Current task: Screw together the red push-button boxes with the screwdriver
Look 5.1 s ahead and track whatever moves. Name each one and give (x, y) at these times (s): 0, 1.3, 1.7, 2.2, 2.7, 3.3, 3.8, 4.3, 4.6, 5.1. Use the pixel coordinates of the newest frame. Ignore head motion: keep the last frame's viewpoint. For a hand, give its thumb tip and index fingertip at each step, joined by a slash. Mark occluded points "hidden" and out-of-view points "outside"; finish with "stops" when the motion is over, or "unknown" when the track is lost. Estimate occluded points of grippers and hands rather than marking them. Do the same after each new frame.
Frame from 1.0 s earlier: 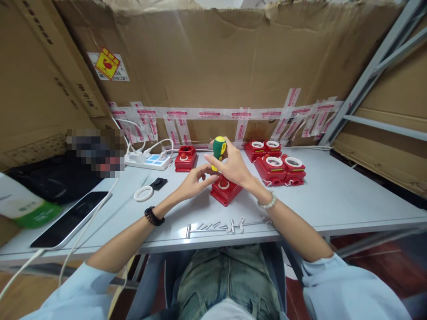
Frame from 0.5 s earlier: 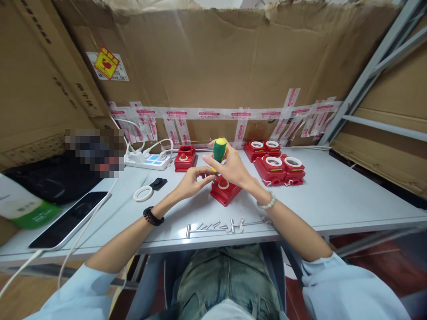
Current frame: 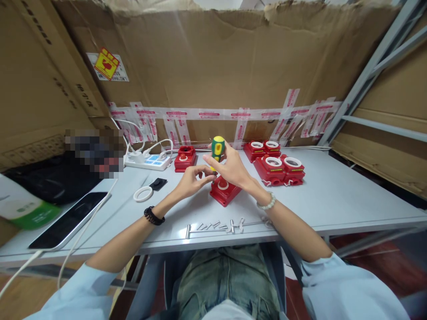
green and yellow screwdriver: (218, 154) (239, 144) (235, 146) (250, 141) (260, 142) (247, 163) (243, 163) (236, 165) stops
red push-button box cover: (225, 186) (225, 186) (225, 186) (230, 183) (232, 182) (202, 172) (198, 179) (197, 184) stops
black square plate with button: hidden (233, 172) (233, 172) (233, 172) (233, 172) (235, 176) (233, 175) (220, 174) (214, 173) (215, 171)
white plastic ring: hidden (234, 171) (234, 171) (234, 171) (234, 172) (204, 164) (200, 174) stops
left hand: (217, 176)/(214, 177) (214, 208)/(211, 209) (214, 221)/(211, 222) (224, 195)/(219, 175) (234, 196)/(230, 169) (207, 184)/(199, 161) (207, 185)/(200, 164) (226, 175)/(223, 164) (214, 170)/(211, 156) (151, 179)/(145, 177)
right hand: (204, 156)/(210, 152) (225, 138)/(235, 127) (221, 142)/(230, 132) (240, 131)/(246, 128) (250, 138)/(255, 137) (232, 171)/(245, 171) (229, 172)/(236, 173) (218, 168)/(225, 172) (218, 173)/(222, 172) (217, 171)/(228, 172)

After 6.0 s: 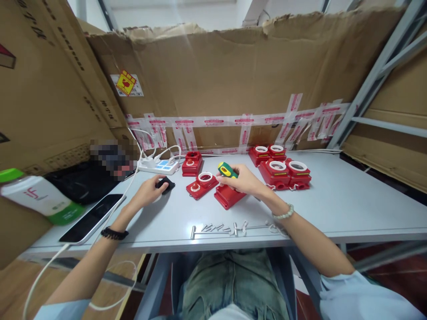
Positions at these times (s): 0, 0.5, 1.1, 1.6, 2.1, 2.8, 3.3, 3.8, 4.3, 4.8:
green and yellow screwdriver: (231, 173) (242, 165) (241, 164) (243, 173) (233, 175) (234, 172) (236, 169) (231, 176) (238, 167) (239, 167)
red push-button box cover: (202, 185) (203, 182) (212, 170) (222, 167) (212, 168) (216, 168) (215, 164) (209, 170) (217, 161) (217, 163)
white plastic ring: (205, 177) (205, 177) (207, 162) (216, 160) (207, 167) (209, 167) (209, 163) (203, 169) (212, 161) (211, 161)
left hand: (168, 182)/(165, 177) (213, 182)/(212, 171) (214, 165)/(215, 152) (218, 166)/(221, 149) (208, 153)/(216, 165) (203, 152)/(209, 170) (214, 170)/(214, 148) (210, 155)/(212, 169) (216, 172)/(218, 152) (215, 166)/(218, 161)
right hand: (215, 179)/(218, 178) (223, 165)/(232, 166) (222, 165)/(231, 165) (229, 159)/(232, 168) (223, 182)/(217, 155) (224, 182)/(219, 155) (222, 181)/(224, 152) (218, 187)/(218, 158) (222, 177)/(227, 150) (222, 179)/(227, 151)

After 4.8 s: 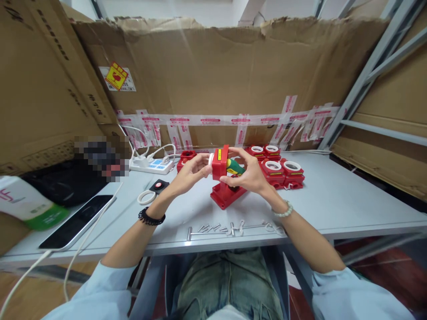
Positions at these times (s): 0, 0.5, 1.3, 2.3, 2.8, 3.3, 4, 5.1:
green and yellow screwdriver: (237, 167) (234, 173) (230, 177) (234, 176) (234, 173) (240, 165) (273, 145) (194, 207)
red push-button box cover: (221, 164) (218, 167) (215, 172) (216, 169) (221, 166) (226, 164) (237, 183) (202, 163)
red push-button box base: (228, 195) (228, 195) (228, 195) (228, 195) (228, 195) (228, 195) (238, 192) (204, 170)
white plastic ring: (211, 161) (207, 167) (205, 171) (198, 165) (146, 199) stops
left hand: (213, 166)/(215, 160) (213, 156)/(212, 170) (209, 155)/(213, 168) (198, 152)/(202, 166) (151, 202)/(152, 191) (220, 192)/(213, 154) (236, 196)/(227, 174) (211, 151)/(208, 144)
right hand: (220, 179)/(224, 150) (222, 182)/(220, 151) (225, 183)/(213, 158) (224, 181)/(219, 155) (225, 180)/(222, 150) (221, 177)/(225, 147) (254, 138)/(258, 140) (189, 210)/(164, 185)

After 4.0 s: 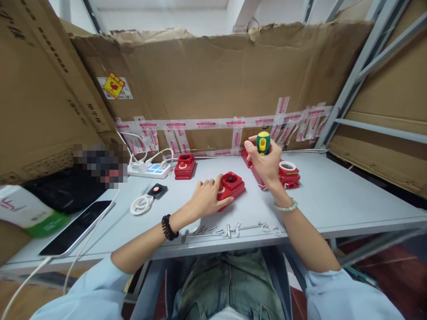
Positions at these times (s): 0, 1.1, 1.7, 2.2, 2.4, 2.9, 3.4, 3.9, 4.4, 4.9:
green and yellow screwdriver: (264, 147) (188, 209) (147, 272) (243, 173) (264, 152) (261, 168) (228, 170) (246, 162) (235, 174) (233, 176)
red push-button box cover: (228, 185) (195, 167) (195, 161) stops
red push-button box base: (232, 194) (198, 173) stops
red push-button box with white ring: (264, 180) (264, 180) (264, 180) (264, 180) (267, 176) (258, 180) (213, 191) (205, 180) stops
left hand: (232, 197)/(223, 176) (207, 154)/(204, 147) (193, 143)/(187, 135) (197, 142)/(196, 136) (206, 202)/(206, 192) (203, 194)/(203, 188) (219, 201)/(223, 175) (210, 187)/(203, 166) (212, 188)/(204, 165) (213, 188)/(207, 167)
right hand: (244, 141)/(250, 142) (184, 212)/(158, 189) (140, 280)/(99, 270) unknown

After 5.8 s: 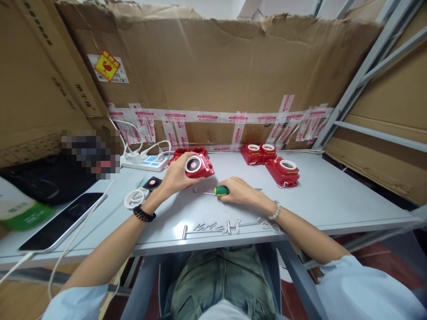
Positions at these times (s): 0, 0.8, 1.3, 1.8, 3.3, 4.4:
green and yellow screwdriver: (227, 190) (266, 206) (252, 181) (237, 160) (227, 156) (231, 161)
red push-button box with white ring: (197, 165) (200, 169) (203, 180) (208, 190) stops
thin metal pin with cord: (204, 193) (245, 217) (249, 219) stops
left hand: (204, 177)/(197, 156) (207, 181)/(202, 160) (212, 190)/(209, 168) (219, 197)/(219, 175) stops
right hand: (223, 198)/(225, 197) (269, 216)/(272, 208) (243, 189)/(245, 185) (230, 142)/(235, 149) (221, 142)/(223, 144) (220, 150)/(230, 154)

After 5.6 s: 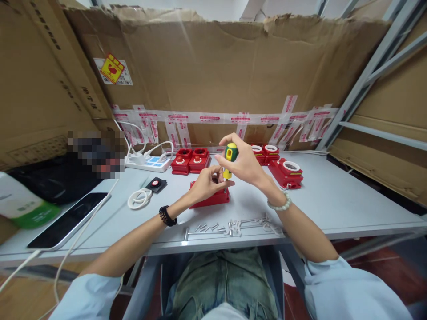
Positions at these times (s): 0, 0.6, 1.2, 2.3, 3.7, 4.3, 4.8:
green and yellow screwdriver: (230, 160) (227, 159) (221, 159) (241, 146) (230, 152) stops
left hand: (233, 184)/(224, 179) (231, 184)/(230, 183) (230, 182)/(226, 176) (229, 185)/(225, 188) (226, 196)/(219, 179) stops
right hand: (219, 156)/(222, 148) (217, 159)/(221, 148) (214, 162)/(220, 156) (232, 142)/(239, 138) (222, 151)/(231, 141) (220, 151)/(230, 140) (219, 151)/(227, 140)

